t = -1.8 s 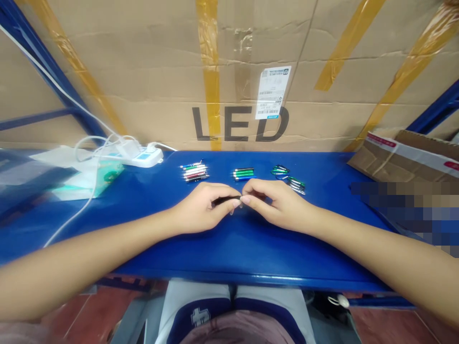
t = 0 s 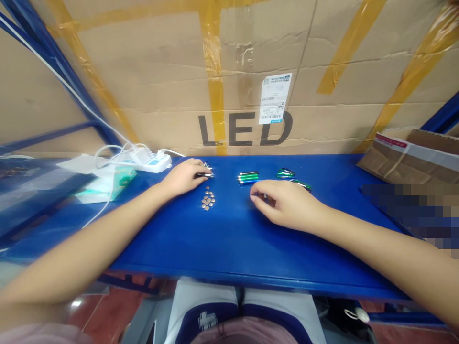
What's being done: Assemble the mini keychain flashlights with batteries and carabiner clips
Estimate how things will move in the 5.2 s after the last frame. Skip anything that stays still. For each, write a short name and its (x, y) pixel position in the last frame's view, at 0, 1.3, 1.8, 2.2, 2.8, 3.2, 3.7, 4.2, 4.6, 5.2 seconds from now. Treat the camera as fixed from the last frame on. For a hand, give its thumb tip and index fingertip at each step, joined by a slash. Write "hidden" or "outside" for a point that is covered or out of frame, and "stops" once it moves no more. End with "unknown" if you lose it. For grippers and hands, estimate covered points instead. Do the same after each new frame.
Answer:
blue flashlight body: (250, 182) (250, 182) (250, 182) (249, 183) (250, 188) (250, 188) (244, 198) (243, 205) (237, 211) (241, 210)
left hand: (207, 177)/(212, 175) (212, 190)/(214, 187) (207, 211)/(213, 204) (208, 209)/(213, 206) (210, 210)/(215, 204) (210, 208)/(215, 206) (207, 211)/(212, 204) (202, 206)/(210, 206) (207, 206)/(211, 207) (208, 204)/(211, 203)
right hand: (256, 199)/(253, 201) (258, 190)/(256, 183) (259, 190)/(258, 182) (259, 190)/(258, 182) (259, 190)/(258, 185) (256, 189)/(257, 187) (255, 193)/(252, 195) (245, 209)/(245, 209) (238, 217)/(238, 219) (238, 215)/(237, 217)

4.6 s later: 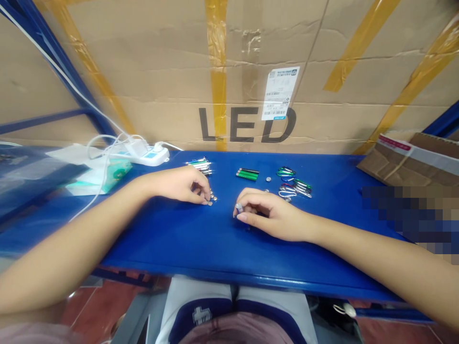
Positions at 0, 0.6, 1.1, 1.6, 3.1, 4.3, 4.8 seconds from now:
silver button battery: hidden hidden hidden (211, 198) (239, 203) (237, 197) (238, 200)
left hand: (205, 202)/(209, 204) (206, 200)/(209, 199) (207, 199)/(213, 198) (209, 200)/(213, 199) (236, 205)/(240, 201) (238, 205)/(241, 197) (238, 203)/(244, 197)

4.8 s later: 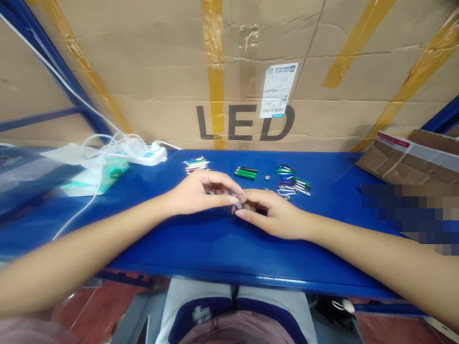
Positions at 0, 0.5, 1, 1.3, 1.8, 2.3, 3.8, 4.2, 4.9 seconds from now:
blue flashlight body: (238, 207) (239, 208) (242, 210) (242, 210) (240, 211) (239, 210) (243, 217) (241, 215) (241, 213)
silver button battery: (236, 199) (238, 203) (239, 208) (241, 209) (238, 210) (238, 210) hidden hidden hidden
silver button battery: hidden hidden hidden hidden hidden hidden (212, 199) (225, 203) (240, 212)
left hand: (236, 202)/(243, 196) (236, 210)/(245, 201) (236, 216)/(248, 207) (235, 213)/(245, 204) (233, 210)/(242, 210) (234, 196)/(240, 198) (209, 203)/(212, 203) (222, 207)/(224, 204) (237, 214)/(244, 213)
right hand: (236, 213)/(240, 217) (236, 214)/(240, 217) (237, 217)/(244, 219) (237, 219)/(241, 217) (236, 218)/(242, 217) (237, 218)/(235, 215) (239, 225)/(239, 221) (237, 224)/(237, 218) (237, 220)/(240, 216)

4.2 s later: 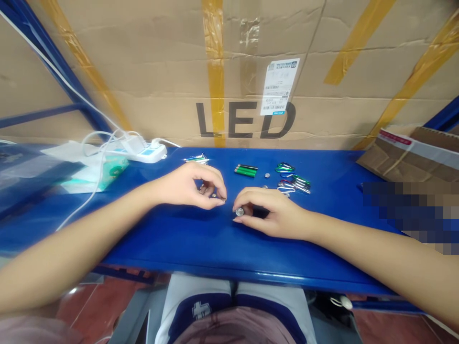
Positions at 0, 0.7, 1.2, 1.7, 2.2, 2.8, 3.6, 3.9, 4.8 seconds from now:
silver button battery: (224, 200) (240, 209) (238, 208) (240, 208) (239, 208) hidden hidden hidden hidden
left hand: (222, 204)/(223, 201) (236, 211)/(244, 210) (235, 214)/(240, 208) (232, 213)/(241, 214) (227, 199)/(230, 197) (210, 196)/(216, 194) (207, 191)/(212, 192) stops

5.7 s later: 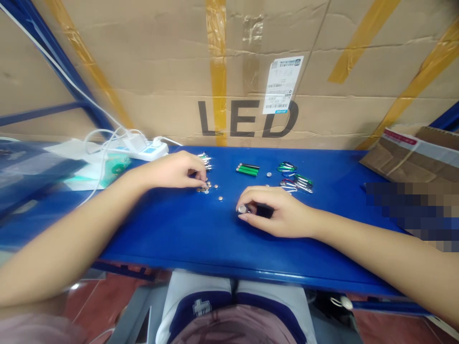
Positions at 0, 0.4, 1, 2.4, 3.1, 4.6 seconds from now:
silver button battery: hidden (206, 191) (208, 192) (210, 194) (239, 208) (240, 206)
left hand: (206, 184)/(203, 185) (203, 189)/(209, 191) (205, 190)/(210, 192) (206, 193)/(211, 197) (240, 212)/(236, 208) (235, 189)/(233, 193)

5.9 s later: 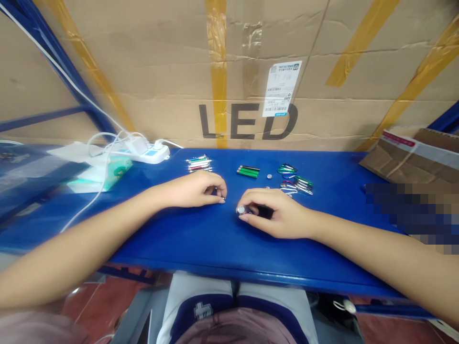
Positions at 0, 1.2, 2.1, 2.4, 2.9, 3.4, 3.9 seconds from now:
blue flashlight body: (242, 210) (245, 206) (246, 198) (243, 198) (239, 193) (239, 191) (242, 189)
silver button battery: (223, 199) (244, 205) (247, 197) hidden hidden hidden hidden
silver flashlight end cap: (269, 176) (269, 176) (269, 176) (269, 176) (269, 176) (270, 176) (248, 181)
left hand: (224, 201)/(224, 200) (243, 211)/(250, 204) (244, 213)/(250, 193) (246, 212)/(247, 186) (241, 201)/(245, 196) (243, 198)/(248, 196) (245, 197)/(248, 195)
right hand: (242, 218)/(239, 214) (242, 213)/(251, 215) (243, 206)/(245, 207) (242, 206)/(240, 199) (273, 172)/(269, 173) (273, 177)/(272, 177) (251, 184)/(250, 184)

